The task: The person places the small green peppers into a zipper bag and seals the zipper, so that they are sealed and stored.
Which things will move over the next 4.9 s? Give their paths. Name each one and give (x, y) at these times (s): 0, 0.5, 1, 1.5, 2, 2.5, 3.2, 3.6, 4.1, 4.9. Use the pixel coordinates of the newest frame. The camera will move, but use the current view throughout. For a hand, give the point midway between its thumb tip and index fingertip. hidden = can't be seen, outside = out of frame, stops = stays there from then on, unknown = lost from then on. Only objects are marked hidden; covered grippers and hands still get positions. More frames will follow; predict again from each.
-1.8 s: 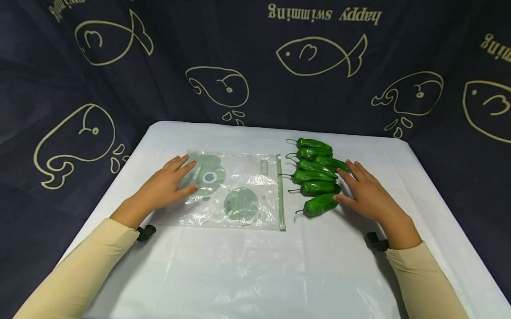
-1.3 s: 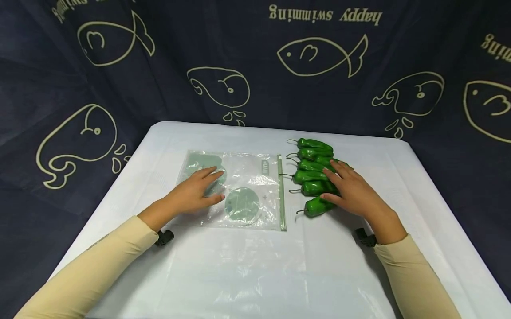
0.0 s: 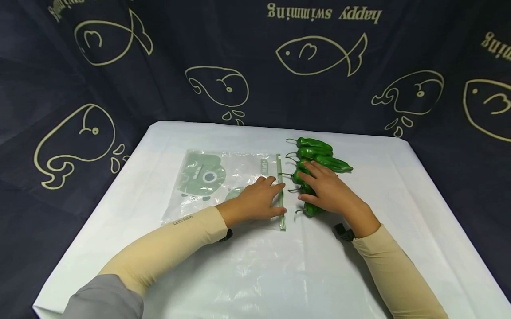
clear zipper bag with green print: (228, 187) (228, 187) (223, 186) (216, 182) (213, 180) (210, 181) (208, 180) (206, 181) (208, 174) (207, 174)
left hand: (286, 197) (285, 198) (277, 196) (266, 196) (261, 202) (260, 203) unknown
right hand: (300, 187) (297, 187) (292, 187) (282, 189) (272, 192) (264, 193) (258, 191) unknown

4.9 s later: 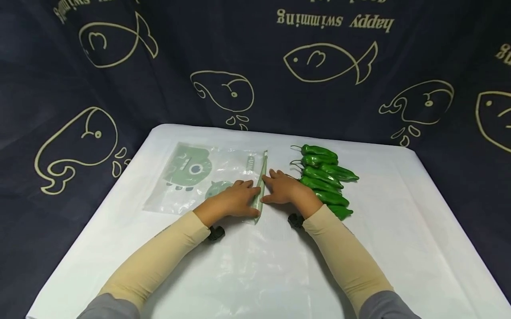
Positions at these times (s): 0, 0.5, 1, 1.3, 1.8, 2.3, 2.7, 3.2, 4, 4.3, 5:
left hand: (260, 202) (261, 197) (260, 193) (258, 190) (254, 188) (250, 187) (249, 188) (249, 187) (250, 188) (249, 184) (242, 176)

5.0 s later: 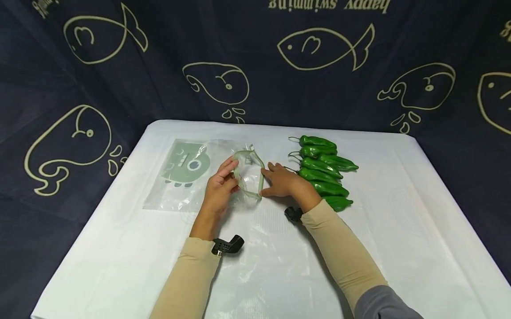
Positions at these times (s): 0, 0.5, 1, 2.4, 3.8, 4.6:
small green pepper: (336, 203) (336, 203) (336, 203) (323, 207) (322, 208) (314, 202)

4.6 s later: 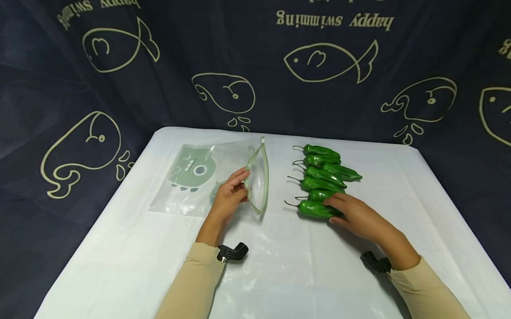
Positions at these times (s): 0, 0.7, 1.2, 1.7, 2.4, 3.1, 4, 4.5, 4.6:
small green pepper: (319, 210) (305, 203) (295, 197) (285, 197) (274, 202) (261, 208) (252, 210) stops
right hand: (327, 215) (313, 208) (302, 203) (292, 203) (277, 206) (266, 207) stops

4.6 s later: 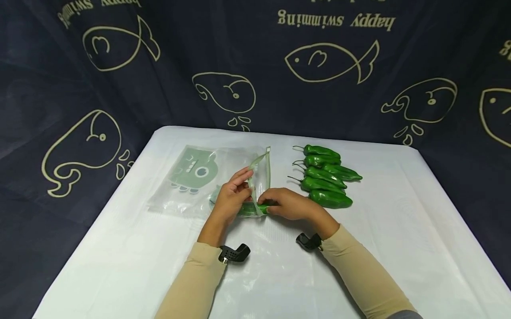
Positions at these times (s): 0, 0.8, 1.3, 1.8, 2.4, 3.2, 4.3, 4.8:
small green pepper: (330, 198) (330, 198) (330, 198) (330, 198) (330, 198) (328, 201) (323, 203) (319, 203)
right hand: (263, 208) (261, 210) (262, 207) (297, 199) (335, 195) (334, 201) (330, 203) (326, 204)

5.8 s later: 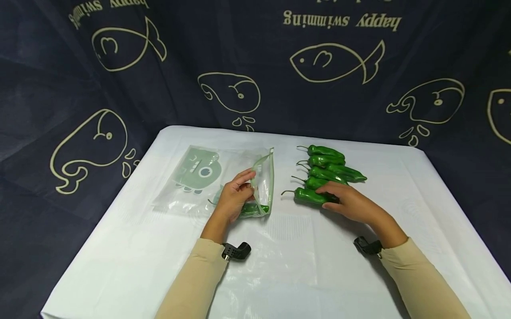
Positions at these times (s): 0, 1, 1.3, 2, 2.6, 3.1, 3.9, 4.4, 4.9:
small green pepper: (314, 197) (292, 199) (286, 201) (279, 201) (272, 201) (266, 200) (261, 200) stops
right hand: (321, 201) (297, 203) (291, 204) (283, 204) (278, 202) (274, 201) (269, 199) stops

